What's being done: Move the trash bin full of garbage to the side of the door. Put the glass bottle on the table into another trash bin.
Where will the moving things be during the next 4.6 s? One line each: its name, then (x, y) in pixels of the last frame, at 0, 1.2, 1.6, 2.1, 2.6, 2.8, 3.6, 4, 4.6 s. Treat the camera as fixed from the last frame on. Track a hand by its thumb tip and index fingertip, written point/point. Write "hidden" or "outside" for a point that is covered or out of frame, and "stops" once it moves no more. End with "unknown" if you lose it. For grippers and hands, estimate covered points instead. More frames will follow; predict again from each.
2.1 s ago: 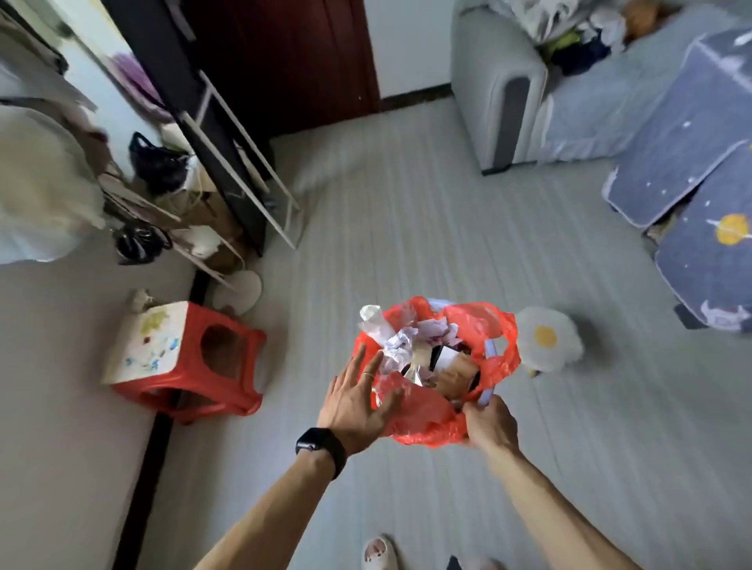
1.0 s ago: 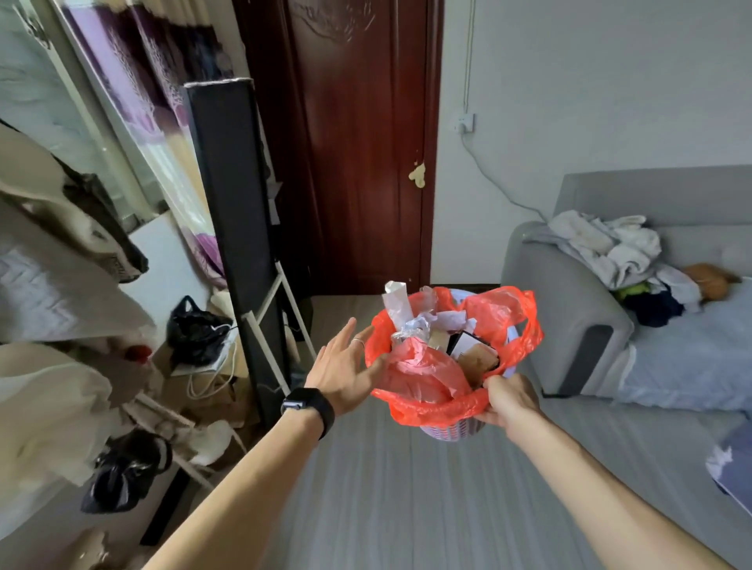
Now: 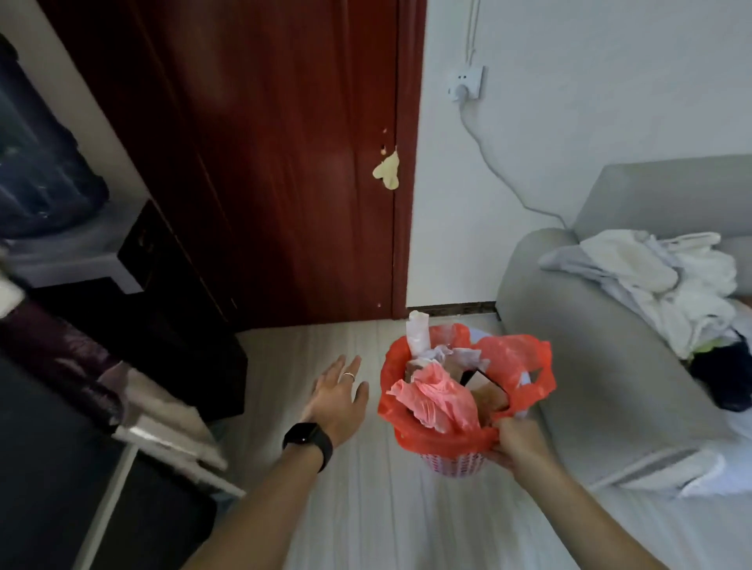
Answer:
trash basket with red bag full of paper: (461, 394) (473, 282) (463, 315) (466, 309) (466, 309) (466, 309) hidden hidden hidden
left hand: (364, 379)/(355, 353) (431, 276)/(427, 271) (430, 274)/(437, 259) (429, 275)/(438, 260) (448, 221)/(446, 211) (439, 196)/(436, 185) (395, 332)/(363, 330) outside unknown
right hand: (493, 428)/(483, 418) (484, 294)/(483, 298) (476, 329)/(474, 329) (477, 318)/(480, 321) (479, 202)/(473, 205) (475, 176)/(470, 176) (391, 245)/(376, 250) outside unknown

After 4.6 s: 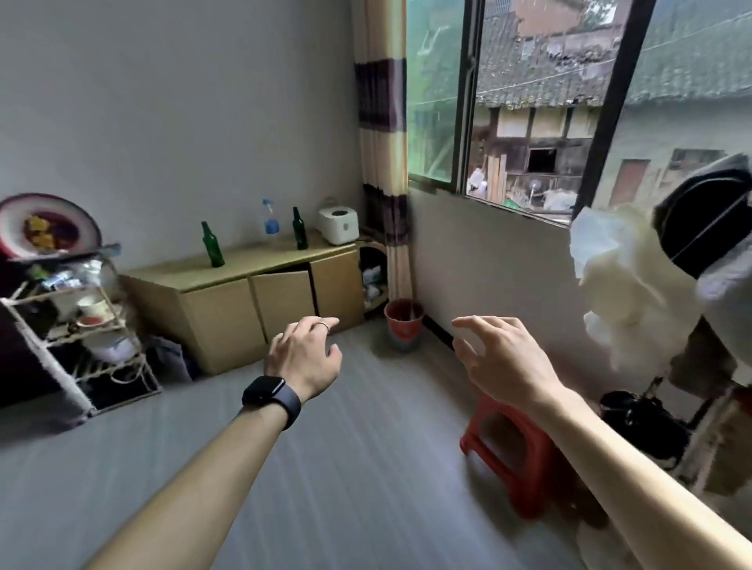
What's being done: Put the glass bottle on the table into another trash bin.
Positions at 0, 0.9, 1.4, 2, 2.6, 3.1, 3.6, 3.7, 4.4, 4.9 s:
green glass bottle: (211, 246) (211, 246) (211, 246) (212, 244) (218, 257) (283, 246) (354, 268) (364, 271) (394, 299) (394, 305)
green glass bottle: (300, 229) (300, 229) (300, 229) (296, 229) (303, 238) (320, 250) (374, 267) (382, 271) (401, 307) (405, 318)
left hand: (333, 345)/(336, 321) (243, 228)/(243, 220) (231, 207)/(229, 202) (209, 216)/(203, 210) (217, 220)/(212, 225) (276, 212)/(274, 214) (353, 232)/(351, 234) (362, 236)/(361, 238) (397, 272)/(400, 272) (404, 278)/(405, 278)
right hand: (455, 341)/(451, 321) (307, 218)/(307, 212) (285, 196)/(285, 193) (278, 200)/(283, 196) (288, 206)/(292, 206) (309, 215)/(312, 214) (369, 232)/(371, 231) (378, 235)/(381, 235) (403, 277)/(405, 277) (408, 288)/(410, 289)

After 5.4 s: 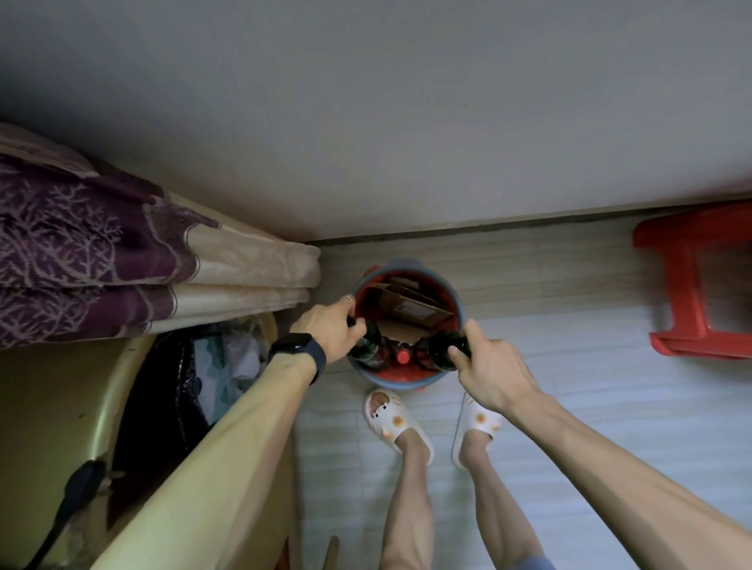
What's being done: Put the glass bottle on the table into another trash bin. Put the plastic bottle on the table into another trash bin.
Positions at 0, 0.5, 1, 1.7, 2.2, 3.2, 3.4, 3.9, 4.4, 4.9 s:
green glass bottle: (367, 344) (396, 324) (386, 308) (379, 342) (389, 345) hidden hidden hidden hidden hidden
green glass bottle: (442, 350) (453, 346) (434, 337) (431, 338) (418, 324) hidden hidden hidden hidden hidden
left hand: (363, 319)/(350, 315) (391, 290)/(377, 283) (377, 300)/(360, 295) (374, 350)/(365, 335) (392, 357)/(386, 336) (410, 407)/(406, 389) (422, 463)/(408, 429) outside outside outside
right hand: (454, 348)/(470, 345) (462, 353)/(478, 351) (440, 346)/(451, 342) (440, 348)/(449, 340) (428, 318)/(436, 309) (457, 395)/(457, 376) (482, 455)/(464, 418) outside unknown

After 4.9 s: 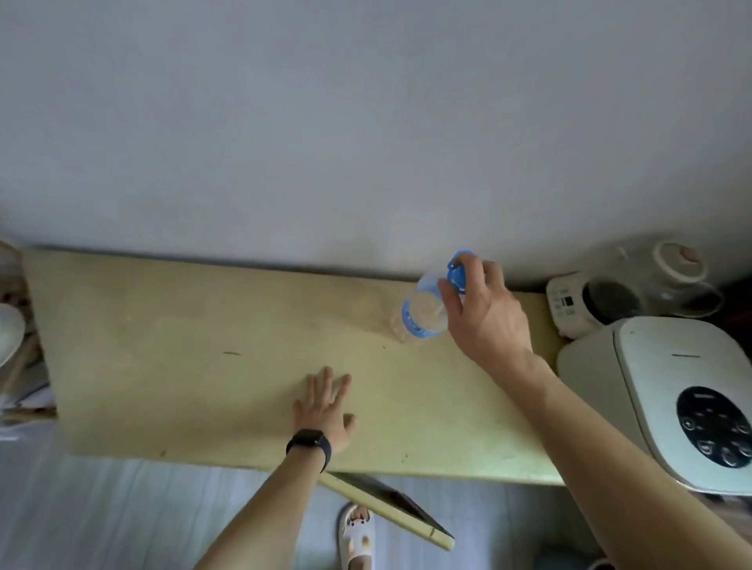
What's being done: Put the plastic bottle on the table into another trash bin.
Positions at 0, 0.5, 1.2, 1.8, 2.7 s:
clear plastic bottle with blue cap and label: (429, 306) outside outside outside outside
left hand: (350, 414)/(345, 373) outside/(583, 549) outside outside/(603, 563) outside
right hand: (444, 283)/(457, 266) outside outside outside outside

